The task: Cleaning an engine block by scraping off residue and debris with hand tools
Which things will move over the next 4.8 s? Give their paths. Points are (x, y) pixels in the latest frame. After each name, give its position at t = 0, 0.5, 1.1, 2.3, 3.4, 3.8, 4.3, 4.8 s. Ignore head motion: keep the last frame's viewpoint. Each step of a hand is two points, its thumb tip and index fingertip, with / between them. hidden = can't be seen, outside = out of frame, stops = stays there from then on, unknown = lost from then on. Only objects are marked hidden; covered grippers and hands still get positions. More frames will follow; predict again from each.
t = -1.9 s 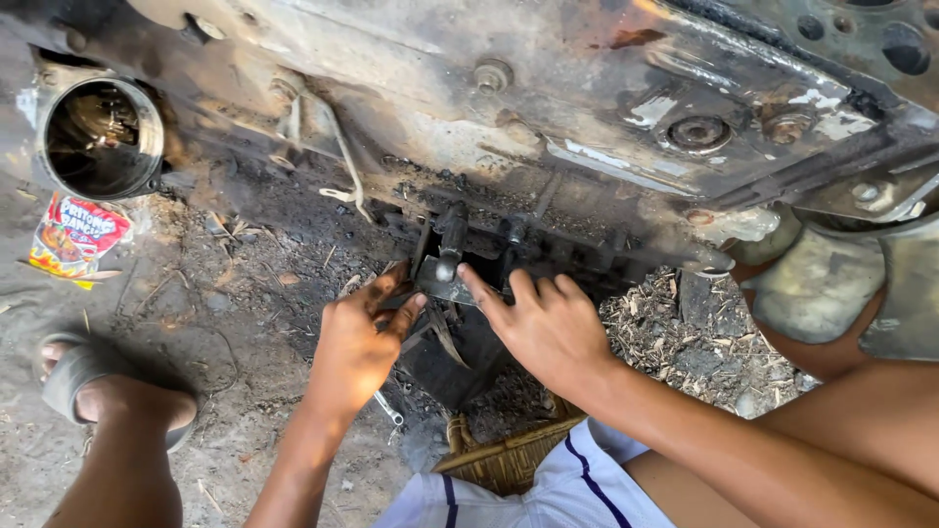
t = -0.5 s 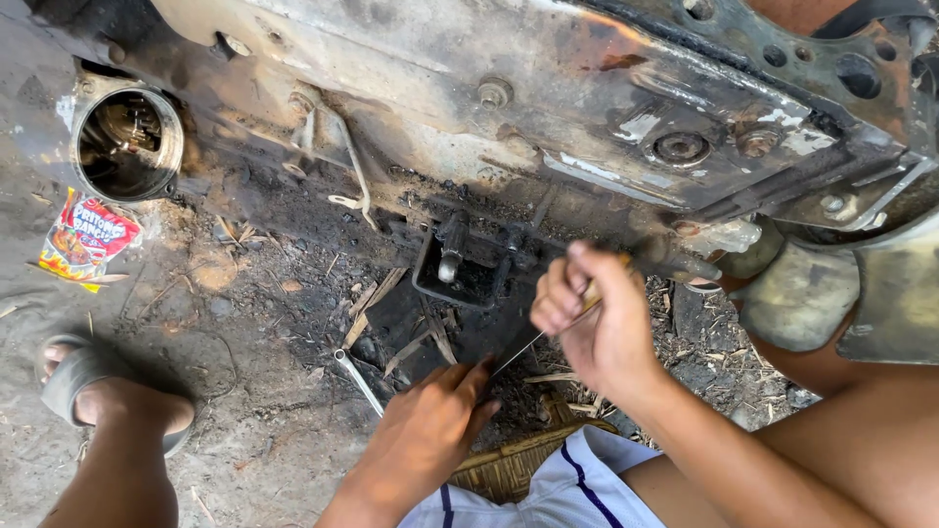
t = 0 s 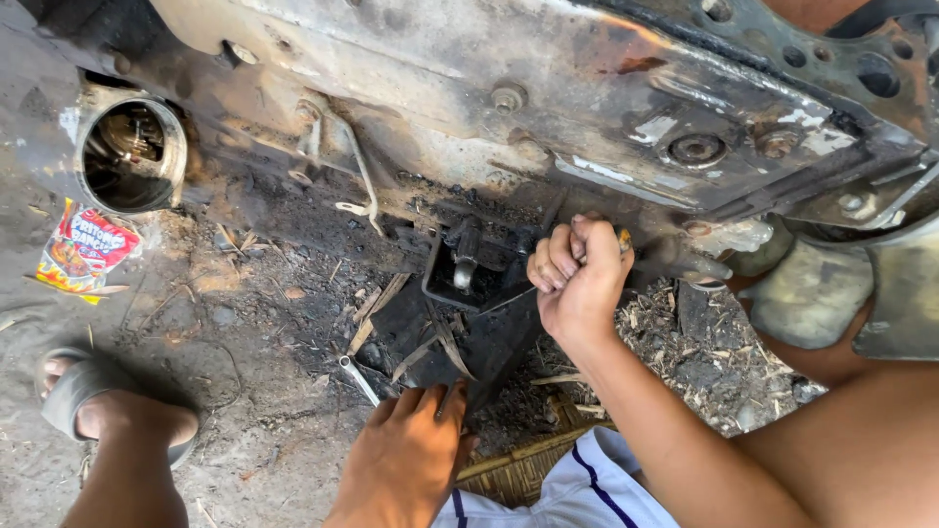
scraper knife with yellow-brown handle: (558, 276) (551, 283) (545, 287) (529, 278) (535, 254) (511, 266) stops
left hand: (470, 436)/(456, 387) (458, 440)/(441, 396) (454, 437)/(434, 391) (448, 431)/(426, 381) (445, 426)/(421, 377) (451, 422)/(424, 374) (451, 421)/(424, 371) (453, 425)/(425, 379)
right hand: (583, 220)/(587, 255) (587, 235)/(595, 270) (575, 239)/(579, 277) (553, 225)/(555, 259) (545, 216)/(548, 246) (545, 220)/(545, 255) (534, 227)/(533, 259) (530, 229)/(535, 251)

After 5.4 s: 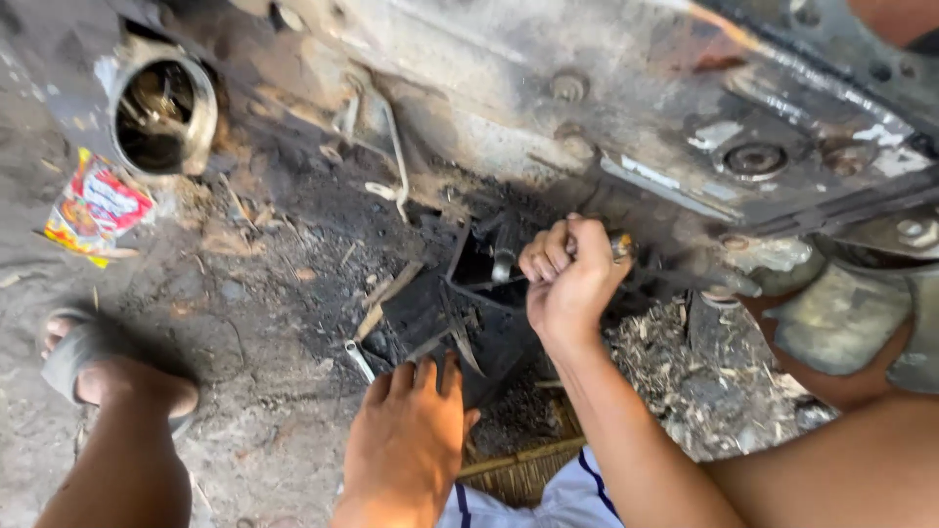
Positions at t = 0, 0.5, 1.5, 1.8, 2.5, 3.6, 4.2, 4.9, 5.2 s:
scraper knife with yellow-brown handle: (547, 268) (561, 257) (545, 273) (545, 264) (540, 282) (571, 261) (546, 287) (607, 267) (576, 242)
left hand: (471, 413)/(444, 367) (472, 411)/(446, 366) (472, 409)/(442, 364) (471, 410)/(443, 369) (471, 309)/(446, 273) (453, 311)/(441, 262) (448, 323)/(442, 284) (468, 423)/(441, 371) (469, 420)/(436, 365)
right hand: (579, 223)/(576, 248) (571, 214)/(570, 245) (577, 222)/(585, 260) (568, 214)/(573, 251) (565, 236)/(575, 273) (599, 206)/(603, 248) (591, 240)/(586, 278) (624, 187)/(619, 229) (563, 164)/(585, 209)

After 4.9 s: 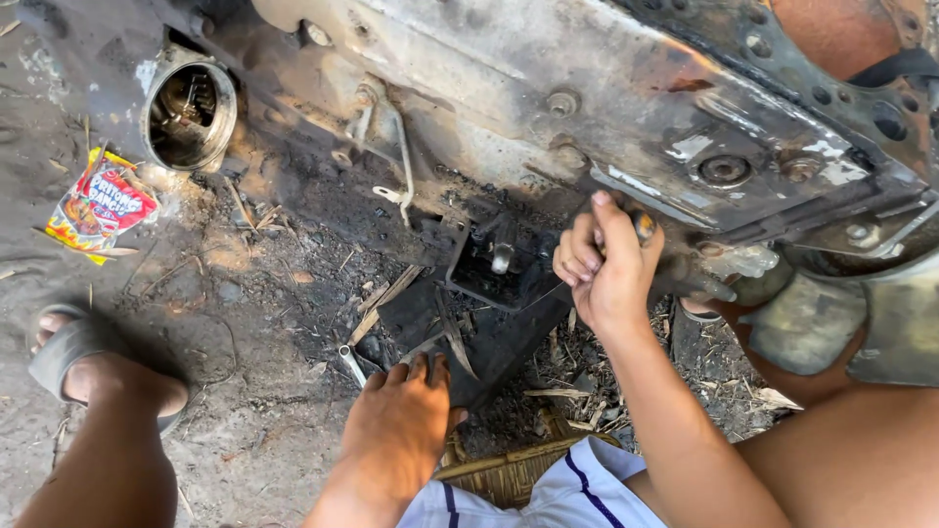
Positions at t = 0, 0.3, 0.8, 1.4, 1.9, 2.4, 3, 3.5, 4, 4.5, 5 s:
scraper knife with yellow-brown handle: (590, 265) (563, 245) (543, 241) (562, 256) (573, 263) (579, 280) (565, 293) (583, 263) (561, 250) (568, 256) (561, 278)
left hand: (461, 415)/(436, 368) (462, 413)/(431, 362) (459, 413)/(429, 359) (464, 401)/(436, 357) (459, 404)/(430, 355) (461, 403)/(432, 354) (473, 398)/(430, 350) (462, 408)/(424, 359) (461, 403)/(424, 358) stops
right hand: (604, 198)/(600, 233) (553, 177)/(571, 217) (520, 186)/(525, 202) (561, 193)/(568, 215) (585, 201)/(582, 216) (602, 221)/(598, 239) (596, 256)/(596, 279) (600, 206)/(601, 238) (568, 186)/(566, 199) (589, 195)/(588, 210) (602, 228)/(600, 245)

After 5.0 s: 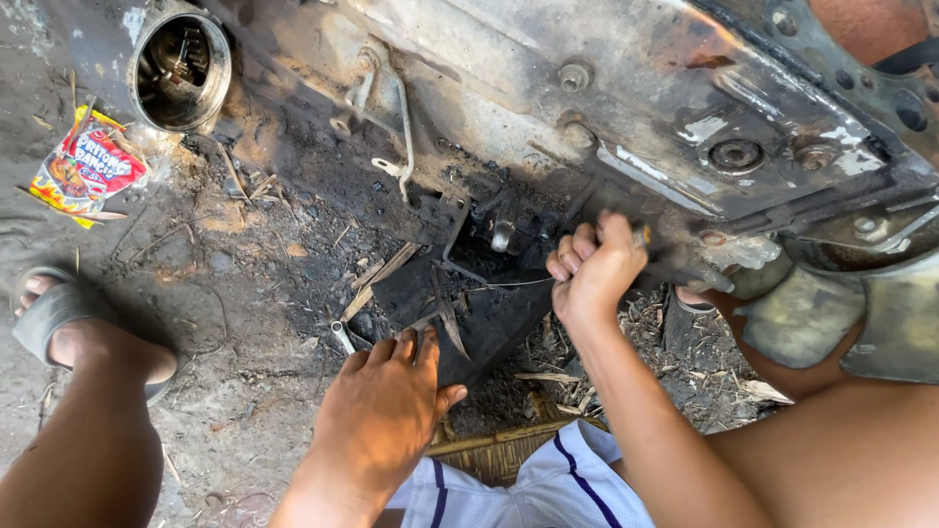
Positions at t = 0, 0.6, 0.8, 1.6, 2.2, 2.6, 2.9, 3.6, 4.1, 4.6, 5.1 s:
scraper knife with yellow-brown handle: (566, 270) (581, 245) (551, 230) (574, 260) (561, 270) (577, 266) (577, 265) (550, 264) (566, 279) (547, 295) (553, 314)
right hand: (612, 220)/(609, 237) (594, 176)/(592, 195) (539, 173)/(544, 187) (596, 194)/(598, 210) (592, 222)/(592, 237) (607, 204)/(609, 224) (609, 206)/(602, 212) (593, 228)/(587, 242) (610, 241)/(608, 268) (572, 261)/(562, 277) (560, 305)/(551, 301)

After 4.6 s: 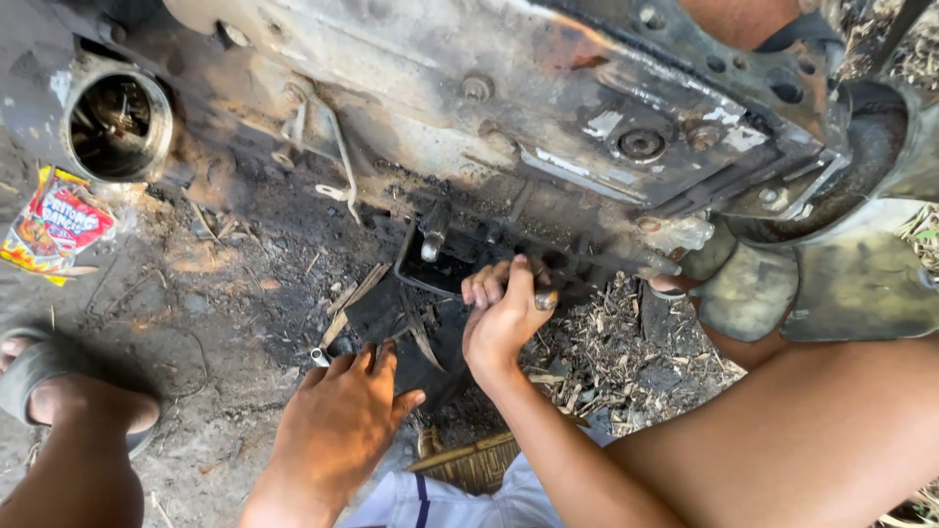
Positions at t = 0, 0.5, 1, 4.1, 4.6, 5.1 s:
scraper knife with yellow-brown handle: (496, 293) (495, 309) (482, 295) (413, 323) (424, 360) (468, 370)
left hand: (419, 389)/(384, 345) (410, 387)/(373, 346) (428, 358)/(403, 315) (436, 341)/(428, 358) (407, 321)/(405, 355) (481, 375)/(470, 372)
right hand: (515, 259)/(506, 275) (498, 300)/(492, 297) (473, 275)/(468, 298) unknown

